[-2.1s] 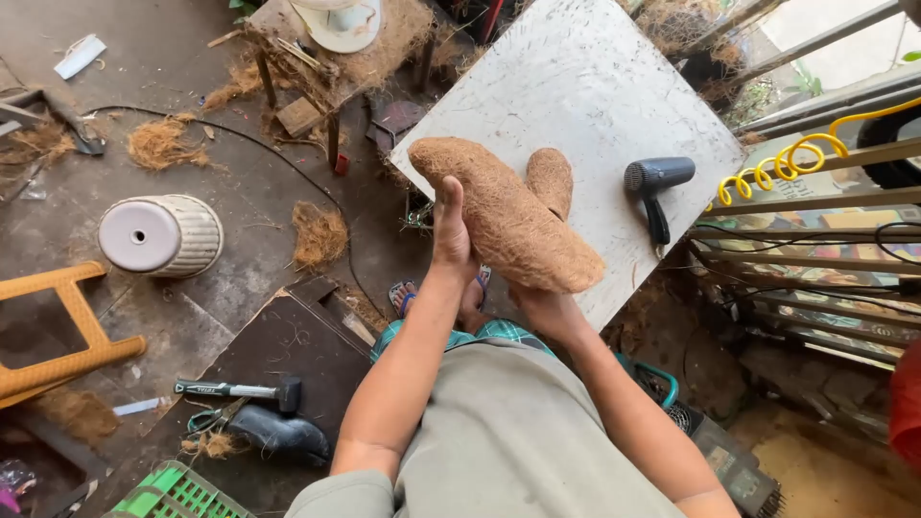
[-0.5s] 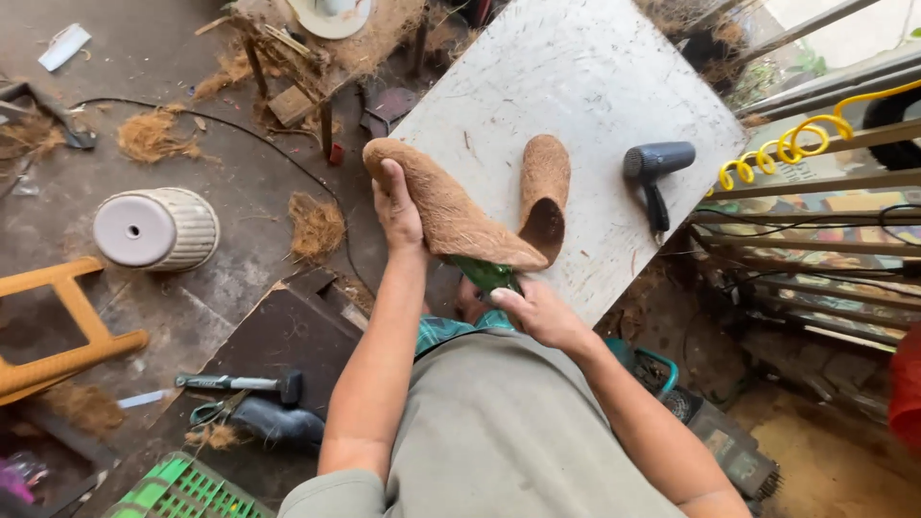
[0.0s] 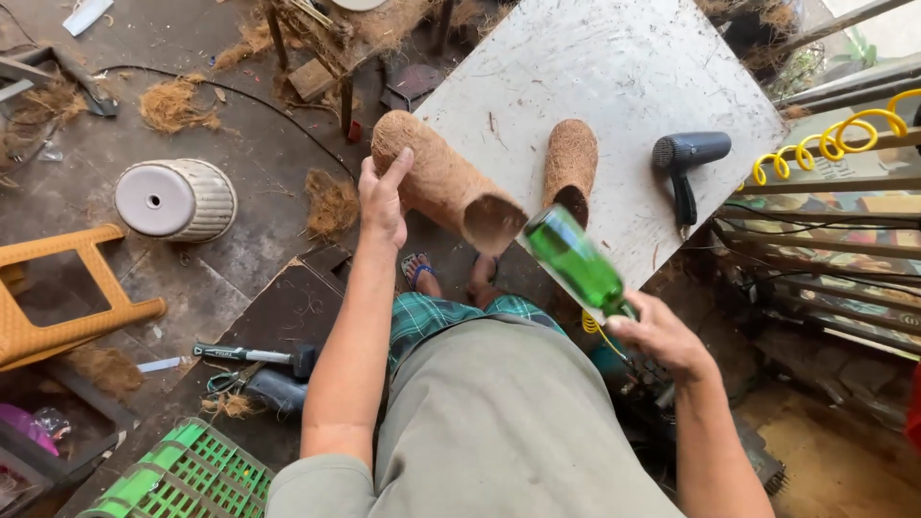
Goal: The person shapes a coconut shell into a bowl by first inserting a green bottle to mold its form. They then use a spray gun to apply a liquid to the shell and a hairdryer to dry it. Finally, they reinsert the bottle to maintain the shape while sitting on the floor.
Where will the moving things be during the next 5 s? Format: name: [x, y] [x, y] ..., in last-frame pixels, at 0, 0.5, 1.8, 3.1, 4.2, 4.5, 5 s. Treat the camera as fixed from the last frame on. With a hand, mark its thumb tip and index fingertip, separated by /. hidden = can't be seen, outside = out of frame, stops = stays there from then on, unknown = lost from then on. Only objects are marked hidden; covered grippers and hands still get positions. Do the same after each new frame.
coconut fiber slipper: [446, 183] [500, 187] [511, 192] [525, 172] [530, 153] stops
coconut fiber slipper: [570, 173] [570, 173] [570, 173] [570, 173] [598, 164] stops
green glass bottle: [576, 262] [608, 134] [644, 234] [654, 204] [654, 199] [661, 201] [661, 201]
left hand: [411, 146]/[395, 146] [471, 173]/[451, 154] [537, 142]/[525, 128] [555, 239]/[531, 207] [545, 208]/[536, 179] stops
right hand: [603, 327]/[595, 310] [542, 216]/[569, 195] [650, 263]/[668, 268] [678, 197]/[695, 181] [678, 188]/[706, 163] [614, 208]/[618, 196] [569, 230]/[581, 193]

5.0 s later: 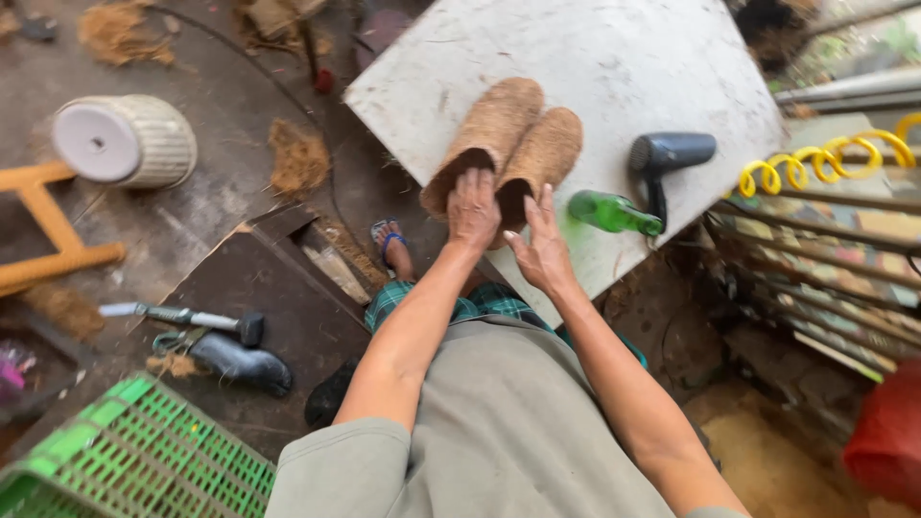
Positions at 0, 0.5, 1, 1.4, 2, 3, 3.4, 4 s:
coconut fiber slipper: [484, 141] [272, 163] [82, 229] outside outside outside outside outside
coconut fiber slipper: [537, 168] [345, 182] [165, 240] [81, 234] outside outside outside outside
left hand: [490, 197]/[486, 171] [299, 226]/[302, 211] [145, 265]/[125, 250] [46, 234]/[7, 211] outside outside outside outside
right hand: [508, 236]/[526, 195] [422, 223]/[412, 196] [202, 226]/[155, 210] [50, 197]/[46, 199] outside outside outside outside

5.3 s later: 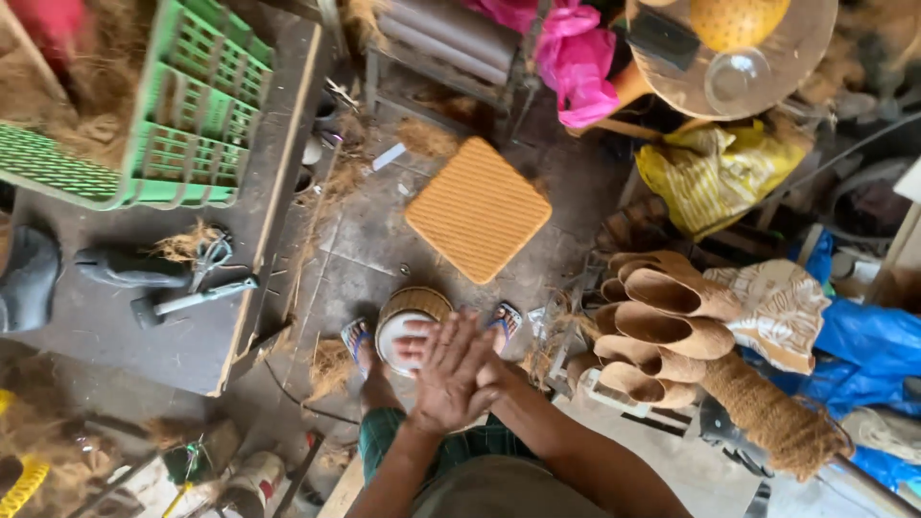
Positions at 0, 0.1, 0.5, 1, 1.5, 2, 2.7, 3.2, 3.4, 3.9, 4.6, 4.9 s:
larger coconut fiber bowl: hidden outside outside outside outside outside outside outside outside [633, 107] [665, 129] [624, 225]
left hand: [498, 392]/[491, 330] [440, 368]/[424, 309] [204, 287]/[275, 249] [194, 298]/[196, 214] [320, 71]/[326, 3] outside outside outside outside outside outside outside
right hand: [459, 318]/[434, 310] [460, 279]/[403, 277] [188, 312]/[190, 264] [210, 221]/[203, 187] [329, 4]/outside outside outside outside outside [667, 83]/[661, 84] [674, 74]/[692, 92] [567, 179]/[604, 185]

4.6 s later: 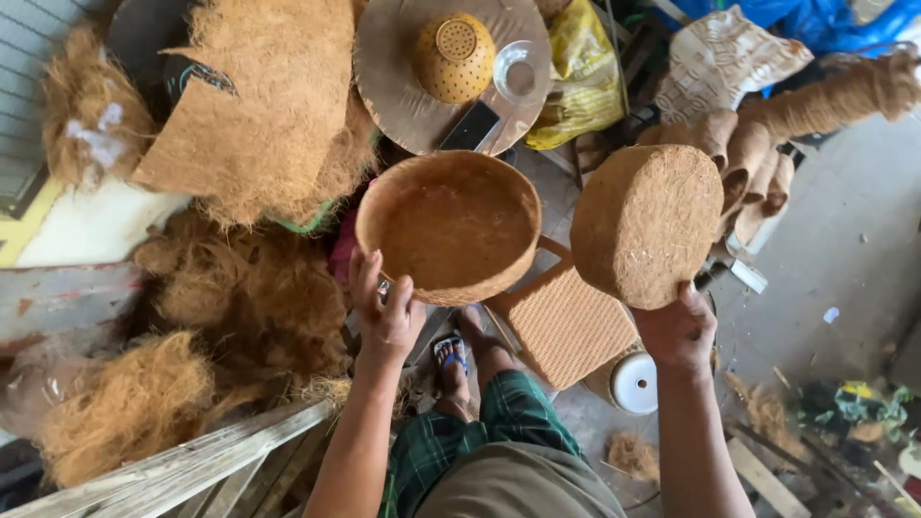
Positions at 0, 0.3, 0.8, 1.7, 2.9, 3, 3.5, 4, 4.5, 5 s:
larger coconut fiber bowl: [646, 224] [761, 317] [890, 454] outside outside outside outside outside outside outside
smaller coconut fiber bowl: [448, 226] [528, 318] [711, 392] outside outside outside outside outside outside outside
left hand: [411, 284]/[408, 278] [462, 361]/[473, 372] [643, 417]/[624, 366] outside outside outside outside outside outside outside
right hand: [687, 281]/[672, 240] [782, 417]/[775, 370] outside outside outside outside outside outside outside outside

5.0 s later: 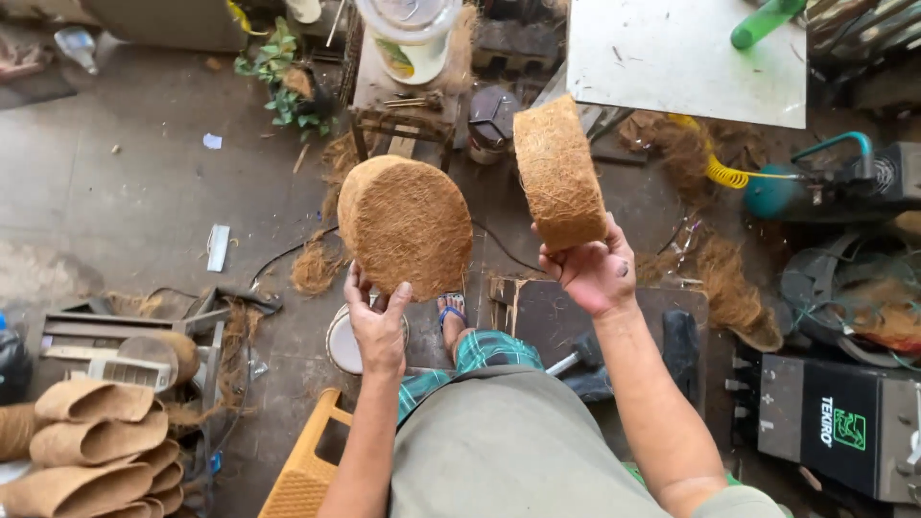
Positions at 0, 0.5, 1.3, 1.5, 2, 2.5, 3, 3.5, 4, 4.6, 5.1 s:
larger coconut fiber bowl: [558, 173] [678, 138] [662, 43] [669, 8] outside outside outside outside outside outside outside
smaller coconut fiber bowl: [404, 229] outside outside outside outside outside stops
left hand: [407, 285]/[353, 261] [481, 149]/[449, 104] outside outside [581, 12]/[560, 19] outside outside outside outside outside outside
right hand: [608, 214]/[566, 216] [696, 187]/[674, 172] [686, 63]/[701, 66] [693, 33]/[719, 23] outside outside outside outside outside outside outside

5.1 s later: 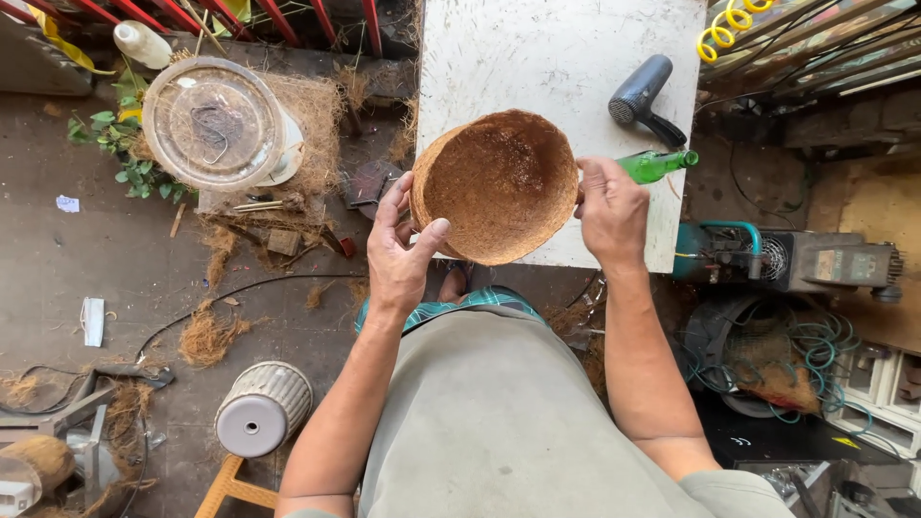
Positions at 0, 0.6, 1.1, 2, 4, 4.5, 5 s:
larger coconut fiber bowl: [494, 187] [490, 196] [495, 200] [673, 208] [768, 72] outside outside
left hand: [443, 222]/[407, 175] [457, 241]/[408, 187] [452, 238]/[403, 184] [593, 216]/[658, 209] [736, 120]/[722, 73] outside [718, 4]/outside
right hand: [595, 158]/[577, 165] [587, 185]/[571, 184] [552, 203]/[572, 165] [738, 174]/[725, 149] unknown

